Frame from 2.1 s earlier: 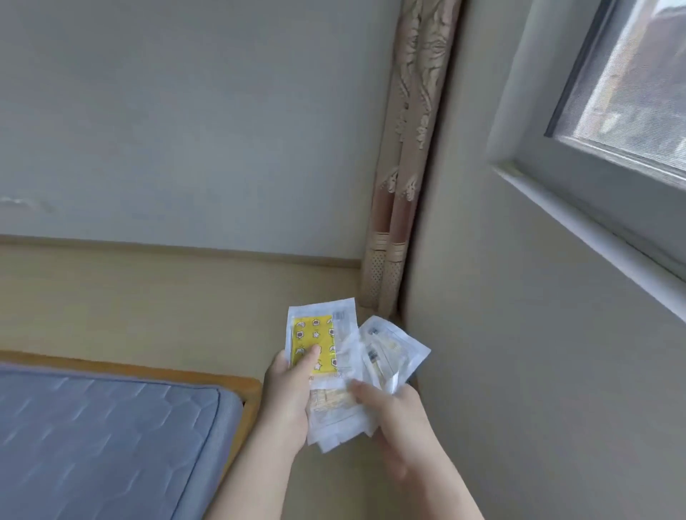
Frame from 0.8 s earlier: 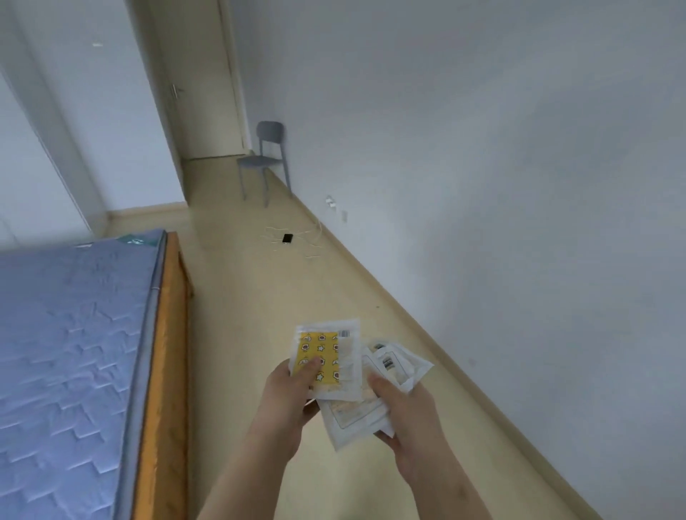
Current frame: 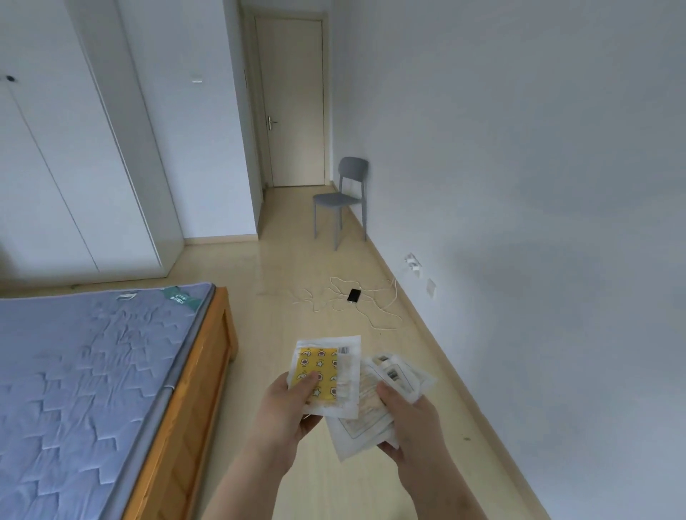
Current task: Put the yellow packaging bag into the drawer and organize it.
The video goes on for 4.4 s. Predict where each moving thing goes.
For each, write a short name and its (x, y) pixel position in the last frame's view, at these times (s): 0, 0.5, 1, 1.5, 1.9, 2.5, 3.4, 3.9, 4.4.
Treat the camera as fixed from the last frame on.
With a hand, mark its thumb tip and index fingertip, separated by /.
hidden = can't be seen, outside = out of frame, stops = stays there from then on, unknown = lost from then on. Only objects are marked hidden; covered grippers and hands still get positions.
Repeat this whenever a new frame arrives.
bunch of yellow-and-white packets: (352, 390) (328, 249) (291, 193) (257, 177) (214, 176) (125, 173) outside outside outside
left hand: (318, 370)/(325, 366) (304, 246)/(305, 243) (275, 193)/(276, 191) (244, 179)/(245, 179) (203, 179)/(203, 177) (115, 177)/(113, 174) outside outside outside
right hand: (376, 382)/(376, 369) (341, 241)/(340, 237) (301, 188)/(300, 184) (263, 170)/(263, 167) (220, 171)/(219, 169) (131, 167)/(129, 169) outside outside outside

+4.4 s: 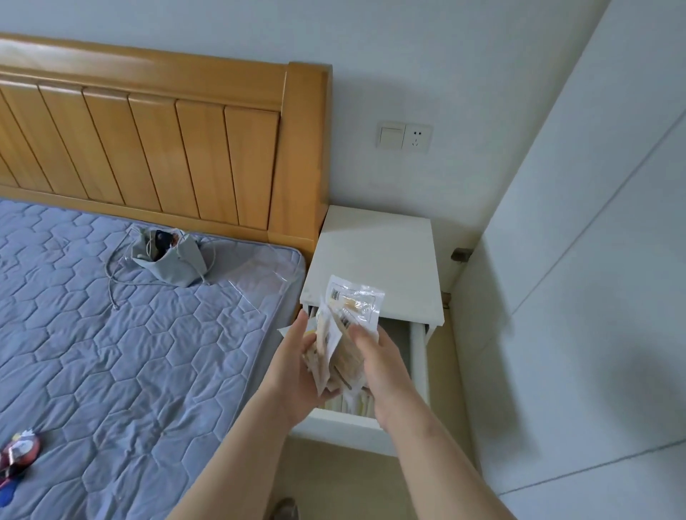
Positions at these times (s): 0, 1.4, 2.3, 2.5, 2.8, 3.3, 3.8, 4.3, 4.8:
bunch of yellow-and-white packets: (341, 332) (374, 338) (360, 378) (361, 380) (372, 376) (365, 372) (373, 374) (374, 378) (370, 381)
left hand: (309, 311)/(347, 332) (348, 328)/(350, 329) (351, 356)/(352, 353) (355, 354)/(355, 351) (355, 353)/(354, 347) (362, 351)/(365, 345) (362, 351)/(354, 347) (357, 356)/(358, 359) (355, 364)/(350, 347)
right hand: (350, 320)/(336, 319) (391, 312)/(396, 304) (370, 354)/(370, 350) (372, 359)/(372, 354) (391, 352)/(395, 346) (375, 346)/(371, 352) (377, 359)/(382, 353) (382, 363)/(389, 358) (376, 365)/(384, 363)

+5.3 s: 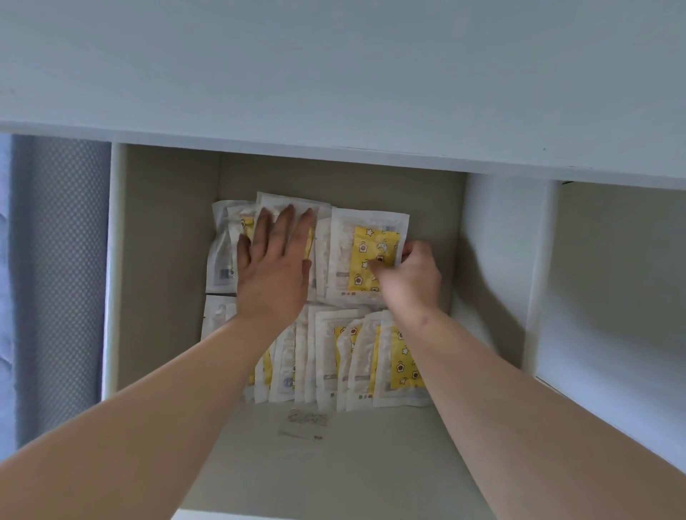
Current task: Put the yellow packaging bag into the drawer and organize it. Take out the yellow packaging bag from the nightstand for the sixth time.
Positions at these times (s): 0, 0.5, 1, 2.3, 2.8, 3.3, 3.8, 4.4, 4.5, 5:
bunch of yellow-and-white packets: (360, 256) (375, 259) (365, 259) outside outside outside hidden hidden hidden hidden
left hand: (303, 253)/(304, 202) (340, 264)/(327, 206) (334, 268)/(327, 196) unknown
right hand: (372, 254)/(393, 250) (389, 261)/(410, 253) (368, 275)/(398, 247) unknown

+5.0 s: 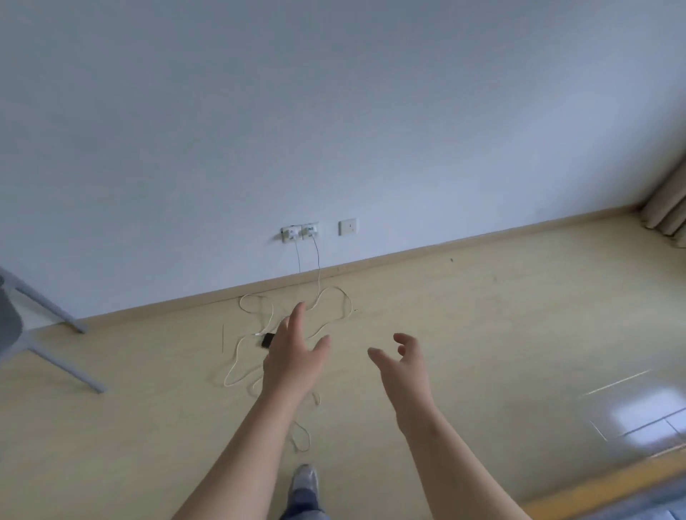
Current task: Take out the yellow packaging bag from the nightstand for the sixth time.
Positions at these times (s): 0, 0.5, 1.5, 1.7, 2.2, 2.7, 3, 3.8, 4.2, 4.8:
left hand: (326, 327)/(304, 293) (439, 182)/(433, 160) outside outside outside outside outside outside outside unknown
right hand: (371, 344)/(390, 326) (461, 192)/(481, 191) outside outside outside outside outside outside outside unknown

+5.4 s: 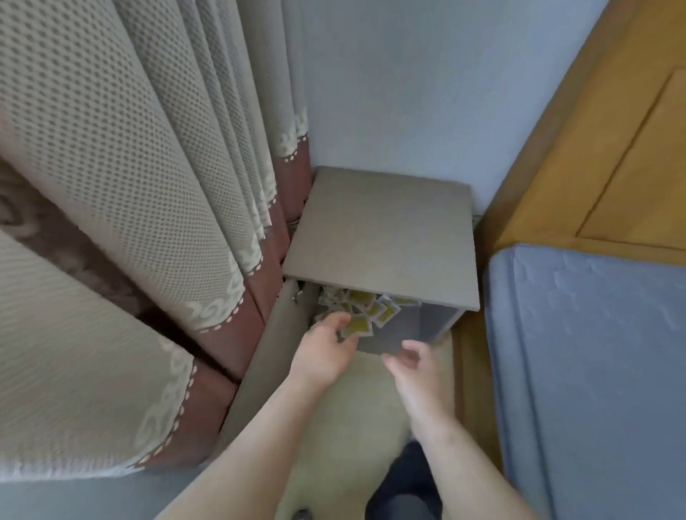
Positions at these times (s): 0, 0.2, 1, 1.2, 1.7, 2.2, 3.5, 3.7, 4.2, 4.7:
small bunch of yellow-and-white packets: hidden hidden (331, 320) (331, 320) (331, 321) (335, 333) (345, 332) (343, 339) (312, 381) outside
small stack of yellow-and-white packets: hidden hidden (379, 313) (379, 313) (379, 310) (388, 328) (371, 334) (369, 339) (363, 362) outside
left hand: (353, 333)/(350, 314) (362, 325)/(358, 310) (349, 333)/(341, 319) (344, 339)/(338, 322) (360, 341)/(354, 319) (346, 350)/(351, 339) (336, 338)/(334, 333) (332, 346)/(330, 341) (308, 407)/(307, 401) outside
right hand: (384, 357)/(396, 340) (384, 327)/(391, 316) (366, 326)/(372, 317) (371, 335)/(375, 322) (357, 316)/(362, 300) (371, 342)/(375, 321) (370, 323)/(376, 322) (368, 325)/(374, 328) (357, 339)/(362, 344) outside

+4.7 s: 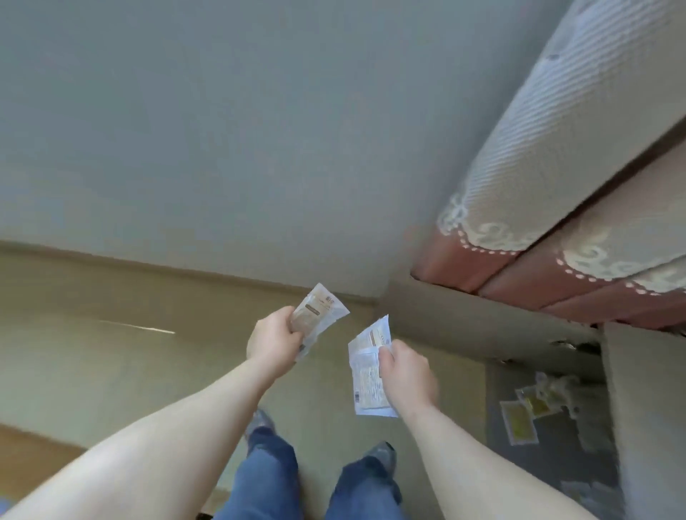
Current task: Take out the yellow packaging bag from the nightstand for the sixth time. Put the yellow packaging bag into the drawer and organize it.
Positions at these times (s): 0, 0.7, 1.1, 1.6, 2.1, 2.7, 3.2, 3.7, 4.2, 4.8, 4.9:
small bunch of yellow-and-white packets: (316, 315) outside outside outside outside hidden hidden hidden hidden hidden hidden
small stack of yellow-and-white packets: (372, 368) outside outside outside outside outside hidden hidden hidden hidden hidden
left hand: (295, 332)/(298, 333) outside outside outside outside unknown
right hand: (398, 351)/(399, 370) outside outside outside outside outside unknown

